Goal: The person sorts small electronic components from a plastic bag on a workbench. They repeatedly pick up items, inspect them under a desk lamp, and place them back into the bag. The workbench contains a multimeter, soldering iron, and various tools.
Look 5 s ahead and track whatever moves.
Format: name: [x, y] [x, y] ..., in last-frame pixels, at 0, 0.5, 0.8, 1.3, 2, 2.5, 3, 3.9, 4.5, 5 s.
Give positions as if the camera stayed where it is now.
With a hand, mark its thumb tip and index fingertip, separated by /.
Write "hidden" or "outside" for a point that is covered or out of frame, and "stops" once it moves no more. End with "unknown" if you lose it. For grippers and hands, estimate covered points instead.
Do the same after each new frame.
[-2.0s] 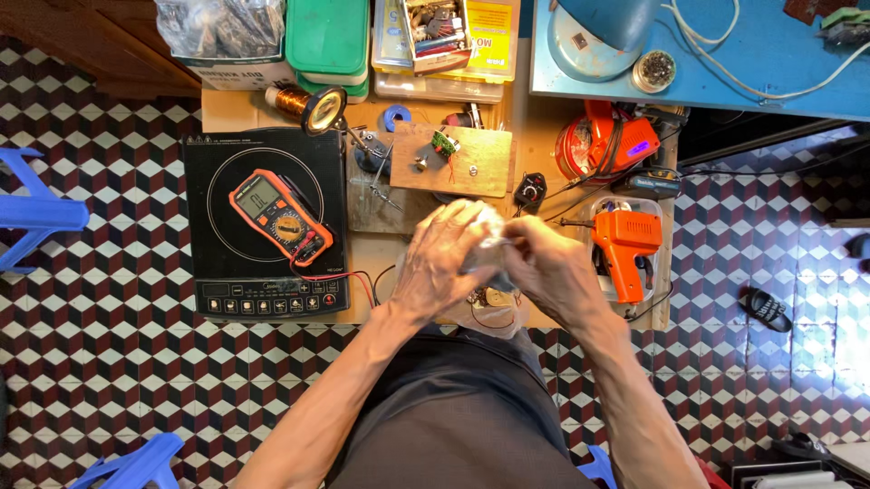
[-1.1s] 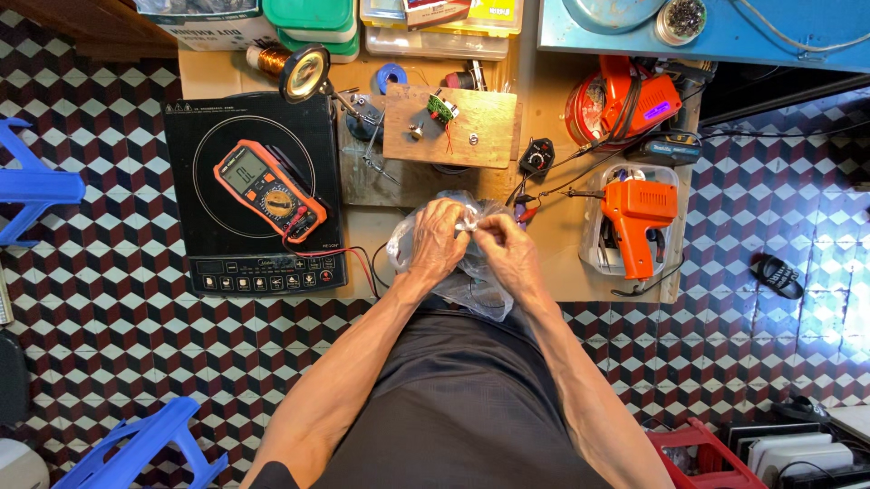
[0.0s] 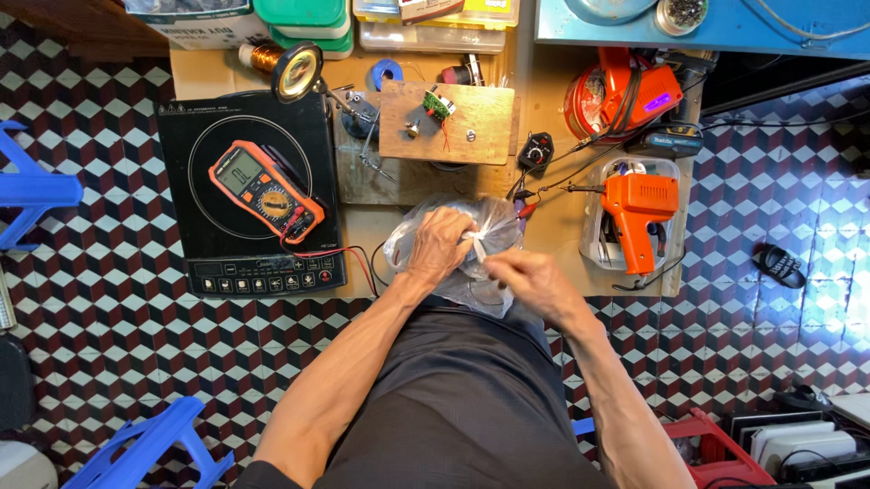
small clear plastic bag of components: [491, 225] [489, 221] [494, 222] [499, 212] [513, 212] [506, 198] [489, 217] [547, 200] [539, 215] [555, 215]
left hand: [474, 240]/[471, 228] [473, 239]/[471, 232] [468, 242]/[469, 229] [480, 237]/[481, 226] [496, 231]/[496, 217] [498, 229]/[500, 216] [486, 221]/[487, 238] [569, 214]/[583, 216] [465, 226]/[478, 228] [537, 236]/[532, 227]
right hand: [494, 269]/[485, 266] [482, 239]/[482, 249] [492, 244]/[485, 250] [488, 233]/[489, 234] [515, 235]/[524, 227] [500, 224]/[510, 229] [494, 243]/[494, 240] [596, 253]/[599, 242] [576, 222]/[578, 227] [600, 212]/[596, 214]

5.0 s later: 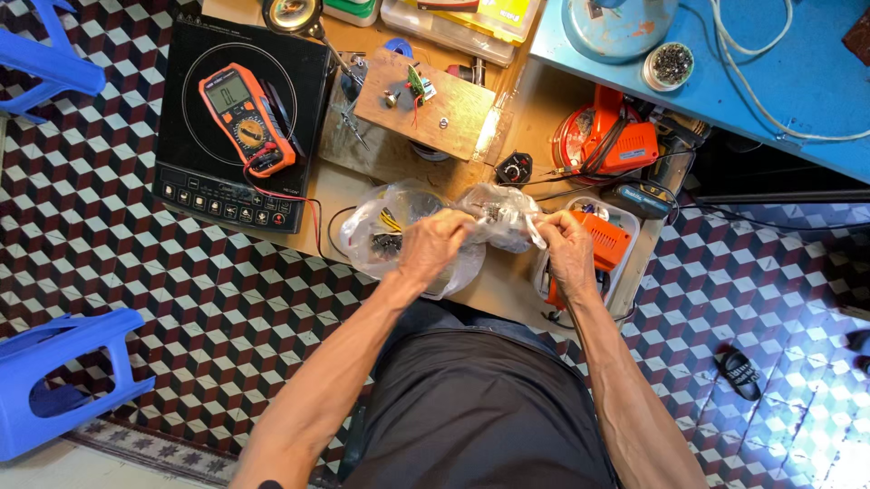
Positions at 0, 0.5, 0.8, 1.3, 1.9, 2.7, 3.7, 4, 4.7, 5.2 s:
small clear plastic bag of components: [500, 217] [477, 237] [478, 235] [491, 237] [472, 234] [491, 246] stops
tangled bundle of copper wire: hidden [458, 232] [458, 232] [483, 236] [517, 239] [530, 221] [545, 174] [559, 155] [566, 65] [556, 58]
left hand: [470, 225]/[468, 216] [432, 220]/[444, 212] [434, 218]/[446, 222] [442, 224]/[450, 224] [427, 221]/[428, 217] [477, 229]/[495, 210] [502, 168]/[504, 143] [515, 135]/[519, 128] [496, 30]/[508, 37] [513, 33]/[519, 29]
right hand: [538, 224]/[534, 226] [539, 230]/[540, 221] [485, 252]/[483, 249] [447, 239]/[457, 221] [537, 244]/[525, 224] [564, 228]/[539, 206] [563, 187]/[562, 153] [581, 162]/[581, 131] [603, 54]/[588, 45] [582, 28]/[574, 12]

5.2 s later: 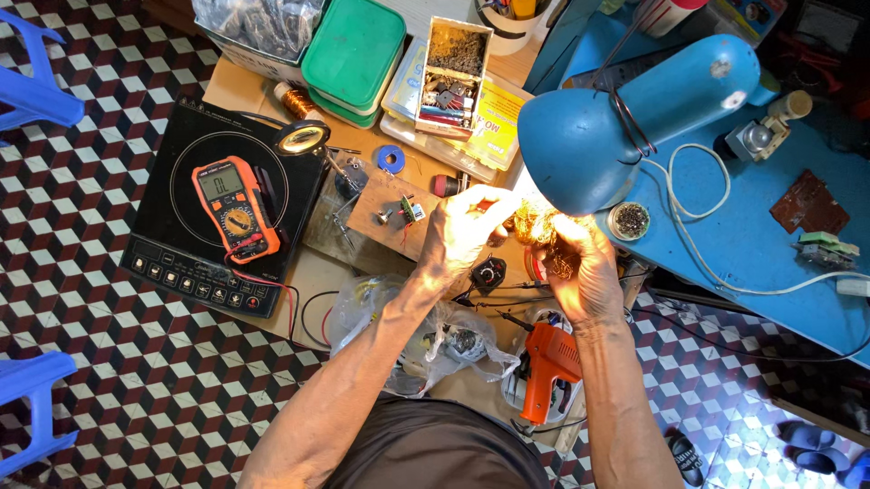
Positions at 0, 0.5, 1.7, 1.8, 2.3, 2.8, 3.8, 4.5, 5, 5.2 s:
small clear plastic bag of components: [464, 342] [464, 342] [464, 342] [464, 342] [464, 342] [469, 327] [468, 328] [476, 331] [478, 339] [481, 339]
tangled bundle of copper wire: [541, 228] [547, 233] [546, 233] [544, 234] [530, 235] [460, 227] stops
left hand: [507, 210]/[512, 202] [505, 207]/[512, 206] [522, 240]/[523, 222] [517, 236]/[518, 225] [483, 247]/[487, 228] [451, 337]/[437, 335] [442, 341]/[449, 328] [432, 333]/[435, 330] [434, 331]/[439, 328] [438, 334]/[443, 330]
right hand: [566, 222]/[560, 202] [567, 224]/[561, 208] [545, 247]/[541, 224] [550, 248]/[543, 225] [551, 252]/[546, 235] [523, 288]/[543, 260] [488, 359]/[495, 324] [457, 327]/[468, 307] [470, 371]/[465, 354] [464, 328]/[463, 316]

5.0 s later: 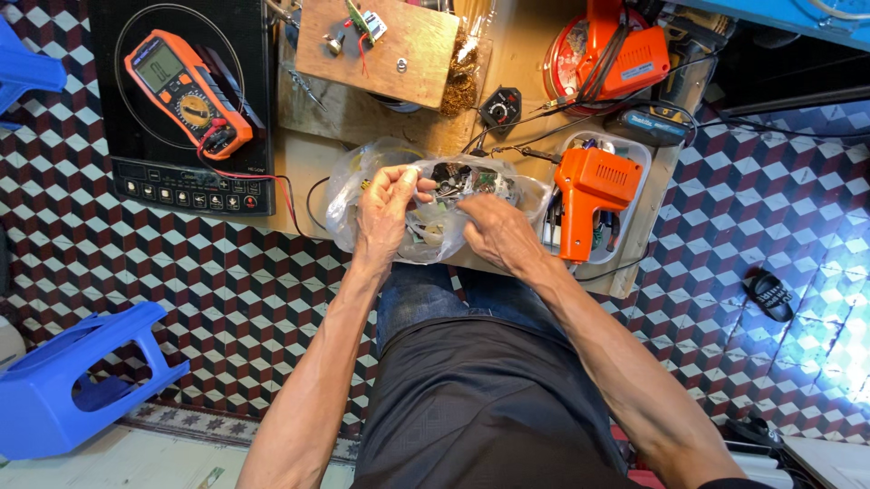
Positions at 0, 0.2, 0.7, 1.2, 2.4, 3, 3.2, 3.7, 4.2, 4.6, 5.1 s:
small clear plastic bag of components: [483, 192] [485, 190] [469, 191] [457, 185] [429, 131] stops
small metal potentiometer: hidden hidden hidden [488, 157] outside outside outside stops
left hand: [410, 173]/[420, 172] [414, 175]/[424, 174] [414, 171]/[424, 171] [412, 177]/[415, 170] outside outside outside outside outside stops
right hand: [473, 224]/[464, 205] [460, 178]/[457, 165] [462, 180]/[463, 164] [509, 157]/[495, 158] outside outside outside outside outside outside outside

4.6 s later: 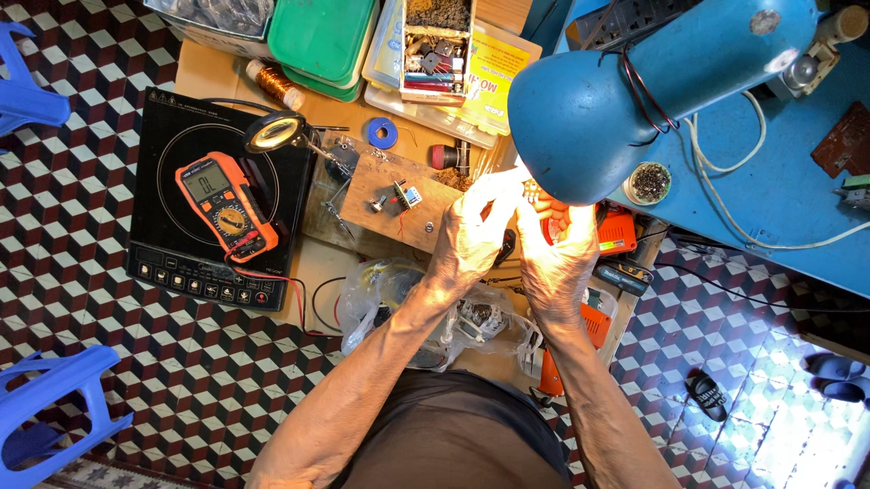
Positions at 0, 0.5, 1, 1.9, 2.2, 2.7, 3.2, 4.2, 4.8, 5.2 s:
small metal potentiometer: [530, 190] [530, 189] [528, 189] [529, 190] [527, 189] [525, 185] [531, 192] [523, 189] [519, 206] [526, 233]
left hand: [511, 197]/[516, 177] [510, 195]/[519, 177] [507, 194]/[519, 175] [512, 193]/[521, 174] [511, 193]/[519, 172] [506, 189]/[513, 166] [512, 206]/[517, 177] [513, 205]/[516, 179] [507, 222]/[513, 194] [521, 253]/[525, 218]
right hand: [518, 205]/[541, 187] [517, 205]/[541, 185] [518, 207]/[541, 186] [518, 206]/[536, 186] [515, 207]/[536, 189] [538, 202]/[541, 189] [557, 201]/[541, 189] [554, 200]/[546, 188] [535, 215]/[529, 208] [544, 238]/[538, 235]

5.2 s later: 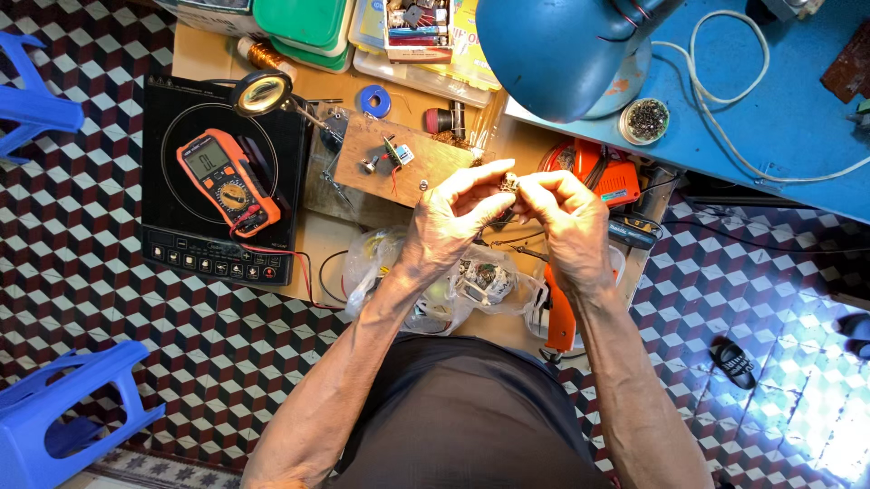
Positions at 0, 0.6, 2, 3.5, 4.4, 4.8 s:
small clear plastic bag of components: [485, 281] [485, 281] [485, 281] [464, 274] stops
small metal potentiometer: [508, 183] [517, 214] [523, 231] hidden hidden hidden
left hand: [503, 203]/[506, 168] [504, 197]/[513, 220] [517, 251]/[521, 215] [432, 273]/[442, 257] [406, 256]/[408, 240] [411, 266]/[411, 247]
right hand: [528, 187]/[522, 186] [531, 221]/[533, 214] [542, 236]/[534, 235] [474, 274]/[483, 271] [454, 296]/[440, 281] [443, 317]/[427, 297]

